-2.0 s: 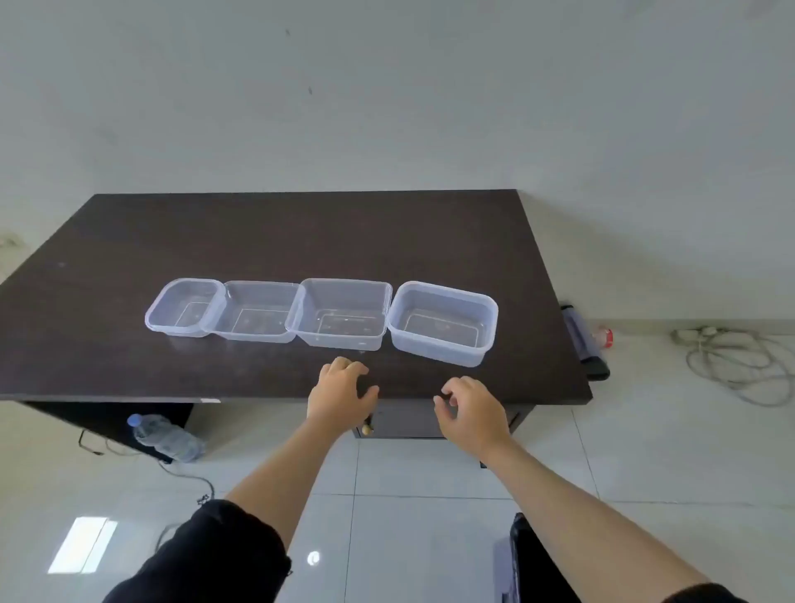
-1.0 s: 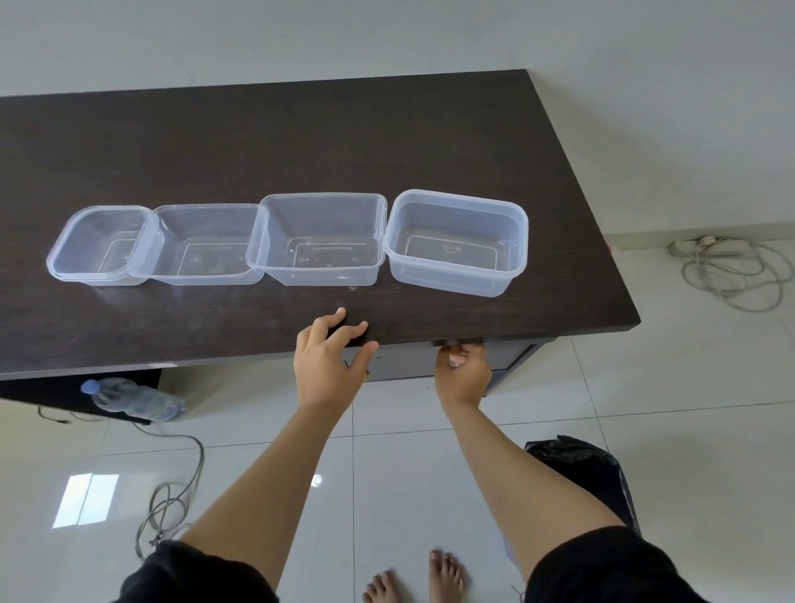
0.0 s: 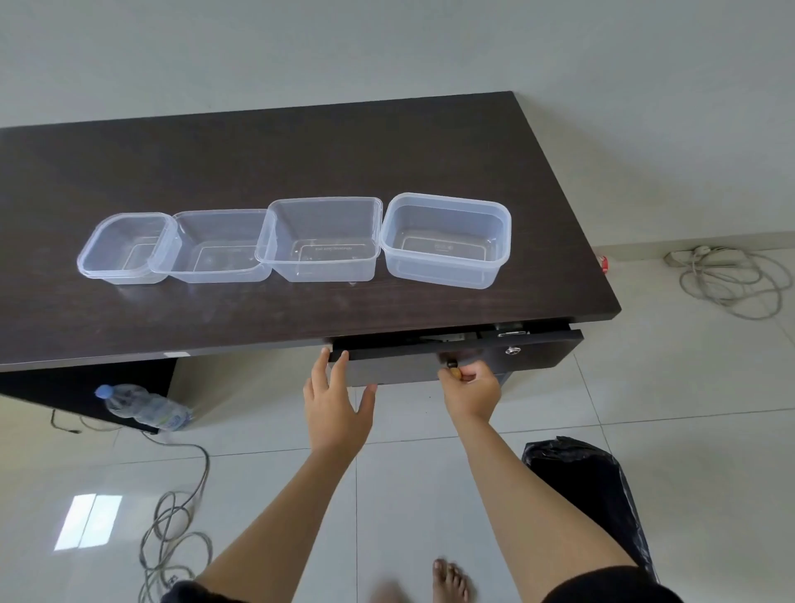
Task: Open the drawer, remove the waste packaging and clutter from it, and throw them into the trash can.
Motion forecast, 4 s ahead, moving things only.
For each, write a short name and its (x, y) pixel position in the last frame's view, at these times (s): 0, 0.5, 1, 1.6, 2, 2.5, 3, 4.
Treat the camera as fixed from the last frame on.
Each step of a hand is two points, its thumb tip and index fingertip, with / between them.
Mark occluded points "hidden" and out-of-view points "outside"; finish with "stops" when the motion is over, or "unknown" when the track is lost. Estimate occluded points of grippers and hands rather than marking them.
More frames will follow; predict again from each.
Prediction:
dark desk drawer with wooden knob: (452, 356) (459, 373) (464, 402) (473, 427) (471, 438) (469, 427) stops
bunch of pink and clear waste packaging: hidden (430, 374) (430, 374) (430, 374) (430, 374) (450, 414) (442, 423) (450, 407)
left hand: (371, 382)/(345, 352) (357, 408)/(346, 399) (361, 471)/(348, 462) (364, 538)/(352, 528) (370, 538)/(357, 528) (415, 441)/(398, 388) (408, 436)/(421, 364) (383, 388)/(390, 390)
right hand: (445, 373)/(453, 376) (454, 420)/(463, 422) (461, 474)/(474, 476) (472, 533)/(485, 534) (504, 562)/(505, 546) (449, 433)/(478, 385) (460, 452)/(452, 378) (493, 398)/(500, 394)

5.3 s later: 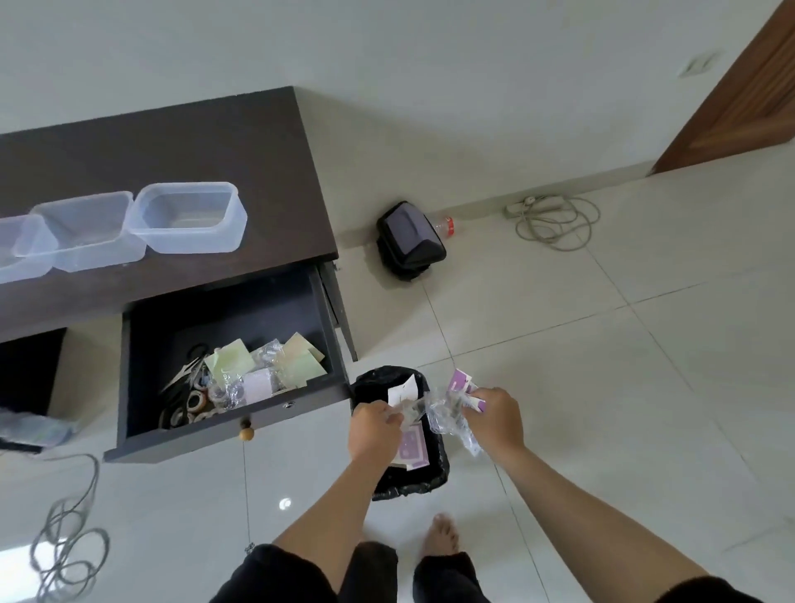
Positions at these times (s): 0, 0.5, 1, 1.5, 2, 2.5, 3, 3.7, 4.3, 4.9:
bunch of pink and clear waste packaging: (432, 415) (406, 447) (399, 440) (392, 450) stops
clear plastic wrapper: (255, 367) (255, 367) (255, 367) (255, 367) (255, 358) (263, 357) (281, 315) (399, 351) (387, 402) (387, 413)
left hand: (392, 417)/(391, 428) (384, 438)/(384, 443) (391, 428)/(374, 411) (316, 391)/(317, 385) (196, 390)/(186, 374) (212, 411)/(197, 369) (219, 394)/(198, 373) (326, 377)/(321, 373) stops
right hand: (469, 408)/(462, 413) (426, 435)/(422, 428) (412, 435)/(408, 416) (362, 364)/(361, 359) (246, 371)/(258, 341) (260, 373)/(268, 355) (299, 327)/(297, 324) (406, 372)/(407, 365) (398, 415)/(411, 395) (397, 428)/(411, 410)

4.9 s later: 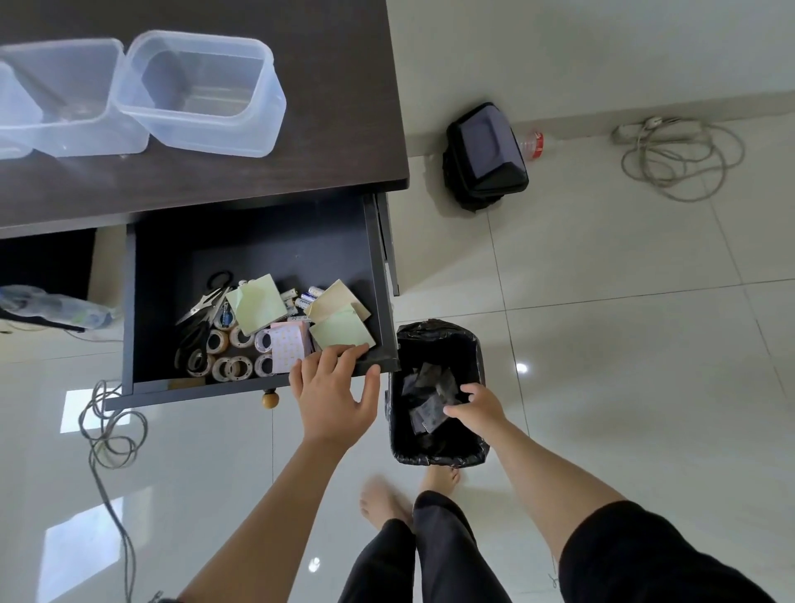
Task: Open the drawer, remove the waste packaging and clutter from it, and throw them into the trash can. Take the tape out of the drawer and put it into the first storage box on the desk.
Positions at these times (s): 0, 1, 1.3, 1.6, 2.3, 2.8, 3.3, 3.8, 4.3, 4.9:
pair of small tape rolls: (219, 336) (213, 340) (216, 337) (227, 328) (233, 330) (217, 323) (42, 233) outside outside outside
pair of small tape rolls: (265, 353) (260, 354) (269, 354) (273, 355) (263, 353) (258, 322) (98, 229) outside outside outside
left hand: (371, 364)/(364, 352) (209, 354)/(225, 334) (212, 346)/(230, 319) (215, 341)/(232, 311) (215, 330)/(234, 317) (200, 324)/(213, 308) (10, 243)/(25, 225) outside outside outside
right hand: (445, 411)/(462, 388) (250, 351)/(251, 345) (274, 347)/(273, 341) (272, 348)/(276, 342) (248, 350)/(259, 345) (234, 326)/(245, 317) (68, 235)/(72, 224) outside outside outside

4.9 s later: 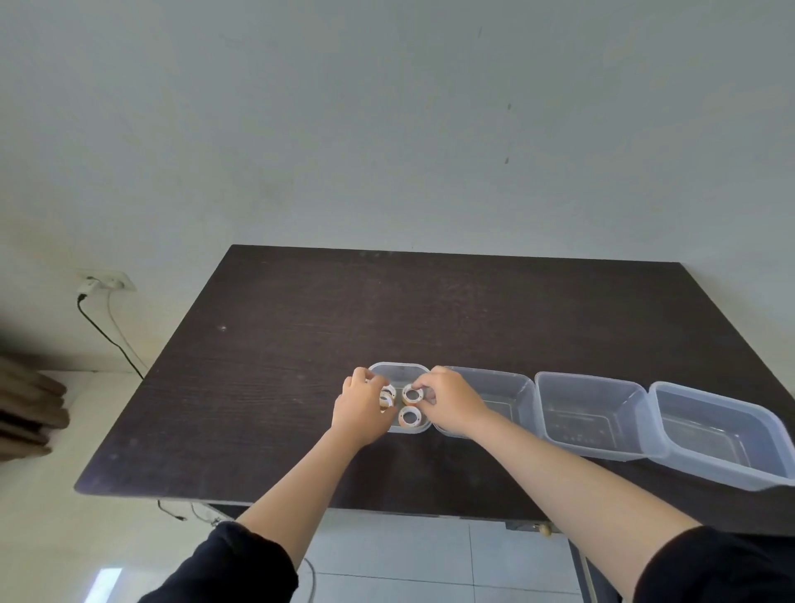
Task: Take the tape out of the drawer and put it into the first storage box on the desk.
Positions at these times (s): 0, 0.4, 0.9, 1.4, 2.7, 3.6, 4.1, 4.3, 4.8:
small tan tape rolls: outside outside outside outside outside outside outside outside (547, 508)
small tan tape rolls: outside outside outside outside outside outside outside outside (587, 532)
left hand: (393, 403)/(385, 386) (501, 466)/(487, 441) outside outside outside outside outside outside (555, 508)/(547, 485)
right hand: (418, 397)/(412, 386) (536, 460)/(526, 448) outside outside outside outside outside outside (602, 543)/(600, 535)

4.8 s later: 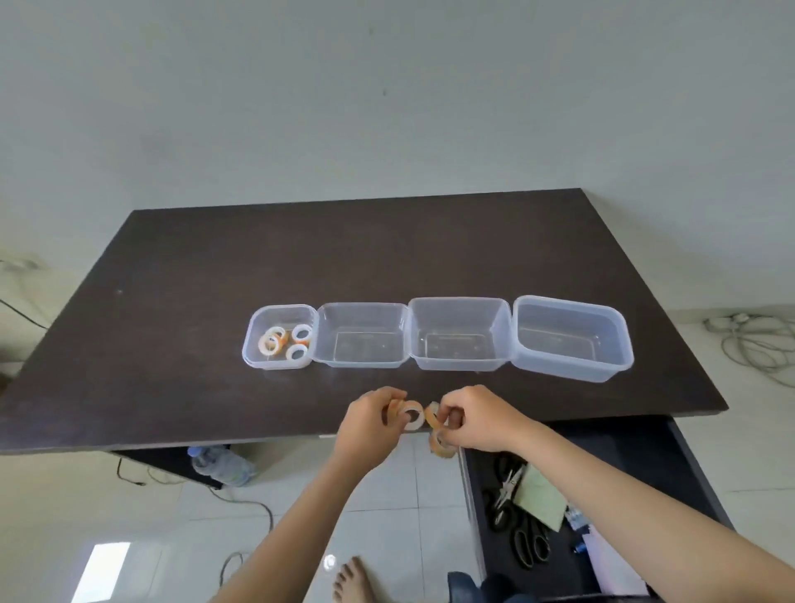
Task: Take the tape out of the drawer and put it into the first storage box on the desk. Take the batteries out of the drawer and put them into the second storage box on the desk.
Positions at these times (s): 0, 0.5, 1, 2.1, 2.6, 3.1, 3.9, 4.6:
small tan tape rolls: (407, 415) (269, 331) (269, 332) (269, 354) stops
small tan tape rolls: (439, 430) (306, 333) (298, 339) (300, 321) stops
yellow-green sticky note pad: (542, 496) (542, 496) (542, 496) (542, 496) (541, 493) (543, 500) (533, 488) (525, 457)
pale pink note pad: (615, 562) (615, 562) (615, 562) (615, 562) (623, 559) (632, 553) (623, 460) (627, 462)
left hand: (406, 412)/(404, 395) (271, 331)/(270, 324) (260, 338)/(265, 323) (537, 497)/(528, 478) (562, 536)/(545, 493) (544, 522)/(529, 495) (520, 506)/(525, 478) (546, 517)/(524, 479)
right hand: (443, 436)/(442, 429) (306, 332)/(305, 334) (294, 327)/(286, 313) (560, 493)/(552, 485) (626, 555)/(604, 523) (622, 565)/(618, 534) (618, 476)/(619, 451) (648, 543)/(632, 502)

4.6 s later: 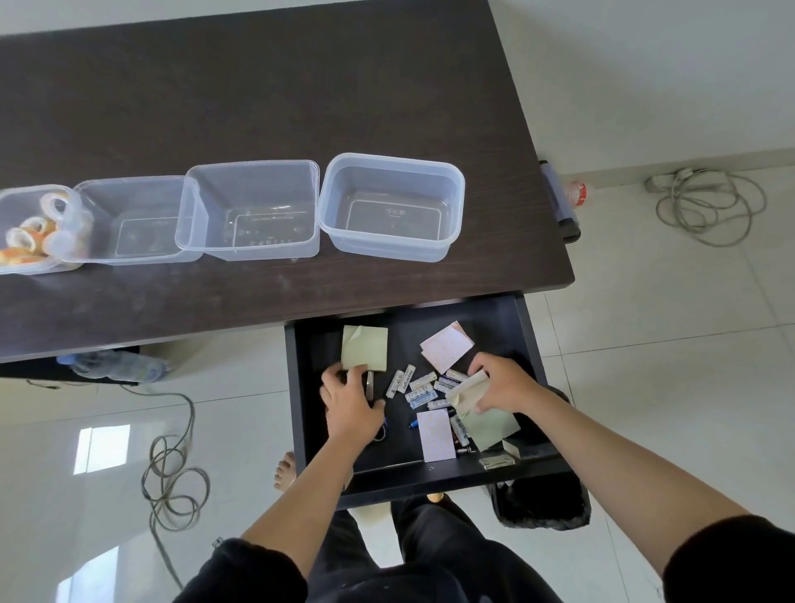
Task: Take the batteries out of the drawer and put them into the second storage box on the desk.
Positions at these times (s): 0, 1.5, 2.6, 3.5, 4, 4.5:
beige sticky note pad: (468, 393) (466, 329) stops
pale green sticky note pad: (489, 425) (445, 370) (415, 345) stops
pale pink patterned note pad: (436, 435) (436, 435) (436, 435) (422, 411) (373, 365) (376, 372)
bunch of batteries: (425, 389) (425, 389) (428, 392) (439, 403) (426, 405) (421, 427)
left hand: (381, 402)/(365, 367) (422, 416)/(410, 359) (413, 402)/(395, 366) (409, 408)/(406, 402) (362, 363)/(345, 348) (418, 446)/(411, 399)
right hand: (476, 416)/(471, 380) (465, 400)/(472, 369) (434, 410)/(440, 368) (455, 432)/(436, 371) (440, 437)/(436, 365) (433, 458)/(424, 404)

